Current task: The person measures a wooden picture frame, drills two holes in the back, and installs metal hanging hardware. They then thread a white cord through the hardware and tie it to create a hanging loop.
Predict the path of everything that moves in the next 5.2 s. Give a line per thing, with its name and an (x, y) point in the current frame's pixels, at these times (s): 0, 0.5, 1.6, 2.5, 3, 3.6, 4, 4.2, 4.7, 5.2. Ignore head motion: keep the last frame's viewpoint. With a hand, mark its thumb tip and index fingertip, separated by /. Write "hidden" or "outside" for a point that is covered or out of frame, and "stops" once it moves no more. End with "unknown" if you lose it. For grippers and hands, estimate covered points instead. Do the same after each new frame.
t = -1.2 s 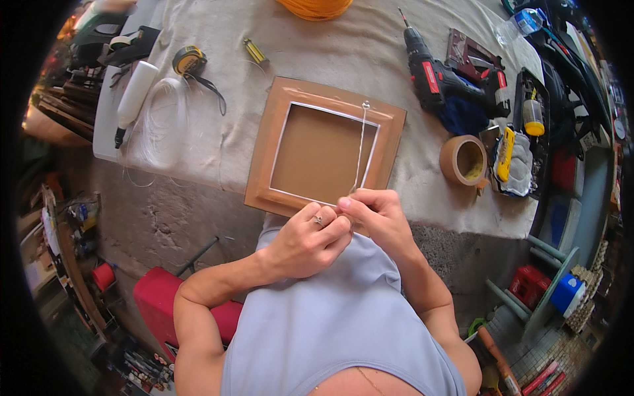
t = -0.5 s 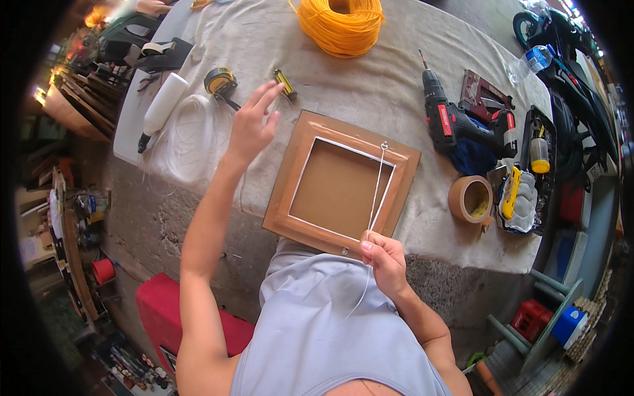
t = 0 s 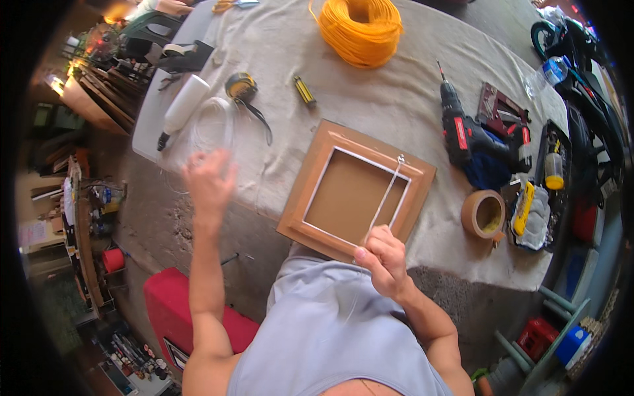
white hanging cord: (377, 213) (377, 222) (373, 214) (368, 218) (369, 221) (370, 218) (346, 224) (359, 222) (343, 221) (350, 226)
left hand: (236, 169)/(232, 156) (253, 206)/(248, 195) (349, 236)/(358, 231) (358, 266)/(356, 259) (338, 255)/(339, 259) (334, 268)/(331, 265) (321, 263)/(321, 265) (326, 279)/(324, 271) (313, 270)/(312, 276) (308, 275)/(308, 282)
right hand: (357, 252)/(366, 260) (361, 254)/(365, 266) (354, 249)/(349, 257) (368, 258)/(369, 249) (345, 284)/(338, 274) (351, 262)/(342, 255) (344, 306)/(323, 301) (333, 266)/(326, 255) (326, 310)/(313, 306) (314, 307)/(301, 301)

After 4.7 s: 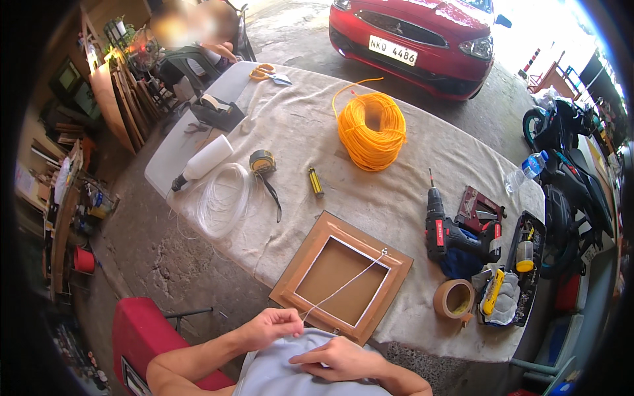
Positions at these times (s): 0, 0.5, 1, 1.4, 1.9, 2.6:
white hanging cord: (332, 295) (338, 300) (341, 296) (330, 295) (337, 296) (346, 286)
left hand: (300, 331)/(297, 336) (294, 334)/(294, 340) (298, 339)/(291, 335) (280, 324)/(280, 335) (288, 337)/(284, 330) (285, 341)/(281, 335)
right hand: (307, 365)/(295, 360) (296, 361)/(286, 353) (301, 332)/(301, 324) (283, 358)/(281, 351) (292, 337)/(289, 332) (291, 329)/(292, 321)

